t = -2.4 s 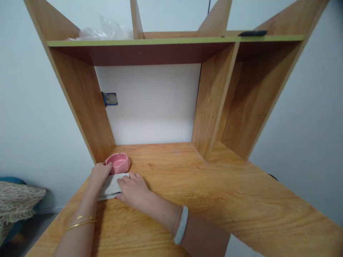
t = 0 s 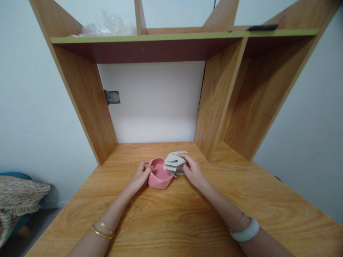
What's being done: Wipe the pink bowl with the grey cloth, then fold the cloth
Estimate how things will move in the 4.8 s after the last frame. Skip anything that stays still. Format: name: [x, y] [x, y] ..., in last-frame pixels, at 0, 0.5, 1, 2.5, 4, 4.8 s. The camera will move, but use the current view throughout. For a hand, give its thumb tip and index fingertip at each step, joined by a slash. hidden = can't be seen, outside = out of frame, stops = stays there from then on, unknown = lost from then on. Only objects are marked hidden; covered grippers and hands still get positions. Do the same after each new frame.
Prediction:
pink bowl: [160, 174] [160, 174] [164, 176] [165, 178] [168, 164] [164, 162]
grey cloth: [175, 163] [172, 165] [173, 176] [173, 170] [177, 176] [177, 166]
left hand: [153, 166]/[153, 166] [156, 168]/[156, 163] [160, 175]/[161, 161] [161, 179]/[164, 161] [170, 180]/[161, 164] [169, 177]/[158, 168]
right hand: [182, 164]/[175, 158] [172, 170]/[168, 168] [172, 176]/[172, 157] [172, 170]/[173, 149] [170, 166]/[179, 152] [178, 158]/[184, 143]

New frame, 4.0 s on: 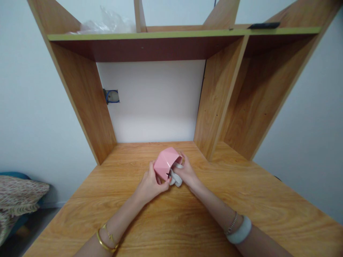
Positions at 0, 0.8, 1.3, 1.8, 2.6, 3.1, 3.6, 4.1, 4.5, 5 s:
grey cloth: [176, 176] [177, 166] [176, 165] [179, 165] [176, 170] [175, 171] [177, 173] [179, 174] stops
left hand: [169, 180]/[161, 164] [169, 177]/[157, 167] [168, 177]/[158, 170] [169, 181]/[162, 169] [162, 171]/[153, 154] [170, 177]/[157, 160] [171, 179]/[158, 160] [172, 179]/[159, 162] [170, 179]/[158, 165] [173, 181]/[163, 167]
right hand: [169, 166]/[179, 152] [177, 158]/[183, 143] [169, 168]/[181, 150] [174, 164]/[180, 150] [176, 164]/[178, 149] [171, 165]/[174, 153] [169, 164]/[176, 154] [169, 167]/[177, 152] [177, 159]/[181, 149] [174, 164]/[184, 147]

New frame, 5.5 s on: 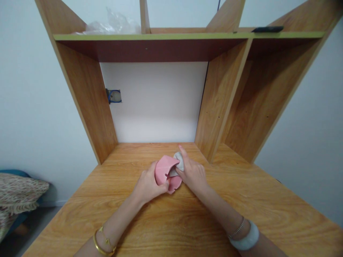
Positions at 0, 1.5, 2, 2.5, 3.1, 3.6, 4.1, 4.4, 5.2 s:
pink bowl: [168, 173] [166, 173] [169, 178] [167, 166] [166, 165] [167, 165] [169, 174] [164, 172] [153, 157]
grey cloth: [178, 163] [177, 168] [177, 171] [177, 171] [176, 176] [177, 179] [179, 163] [177, 165] [166, 187]
left hand: [167, 181]/[162, 163] [165, 178]/[158, 159] [166, 181]/[162, 163] [166, 173]/[154, 153] [169, 176]/[156, 154] [170, 180]/[160, 154] [171, 185]/[163, 159] [160, 173]/[160, 161] [148, 158]/[146, 156]
right hand: [176, 166]/[180, 145] [173, 166]/[178, 147] [176, 170]/[177, 151] [178, 163]/[182, 148] [172, 170]/[179, 152] [166, 173]/[172, 154] [175, 165]/[178, 146] [175, 163]/[182, 149] [164, 180]/[165, 177]

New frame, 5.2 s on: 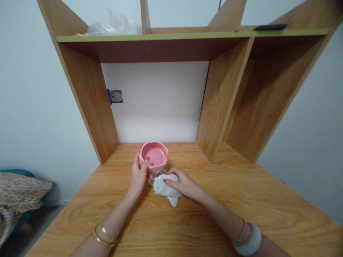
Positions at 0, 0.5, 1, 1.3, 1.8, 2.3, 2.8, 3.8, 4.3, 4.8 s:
pink bowl: [154, 157] [165, 165] [191, 157] [201, 158] stops
grey cloth: [167, 187] [179, 203] [191, 200] [191, 200] [191, 200] [191, 200] [189, 195] [172, 178] [176, 179] [175, 179]
left hand: [149, 157]/[147, 155] [164, 166]/[155, 157] [156, 167]/[157, 163] [155, 170]/[156, 167] [155, 171]/[154, 171] [157, 172]/[153, 175] [151, 172]/[150, 173] [155, 179]/[159, 178] [155, 183]/[161, 180] [156, 183]/[161, 181]
right hand: [165, 180]/[166, 177] [174, 165]/[171, 159] [201, 157]/[196, 150] [211, 157]/[207, 151] [210, 157]/[206, 152] [195, 161]/[199, 168] [202, 194]/[201, 192] [192, 188]/[188, 187] [203, 176]/[204, 177] [198, 178]/[205, 183]

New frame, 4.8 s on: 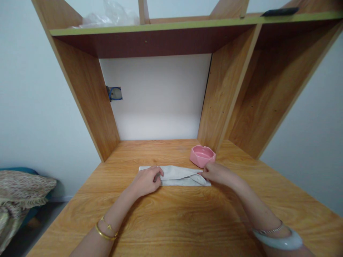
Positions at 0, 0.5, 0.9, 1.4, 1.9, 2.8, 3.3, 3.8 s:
grey cloth: [177, 176] [178, 178] [178, 178] [181, 176] [174, 178] [170, 178] [188, 180] [214, 177]
left hand: [157, 181]/[163, 178] [159, 182]/[165, 179] [171, 184]/[172, 176] [154, 167]/[154, 165] [153, 171]/[155, 170] [153, 164]/[151, 160] [151, 165]/[149, 163] [152, 169]/[152, 166]
right hand: [200, 175]/[208, 180] [201, 166]/[205, 164] [207, 176]/[208, 176] [210, 161]/[213, 161] [172, 159]/[174, 158] [176, 163]/[180, 167] [205, 177]/[204, 179] [220, 163]/[216, 160]

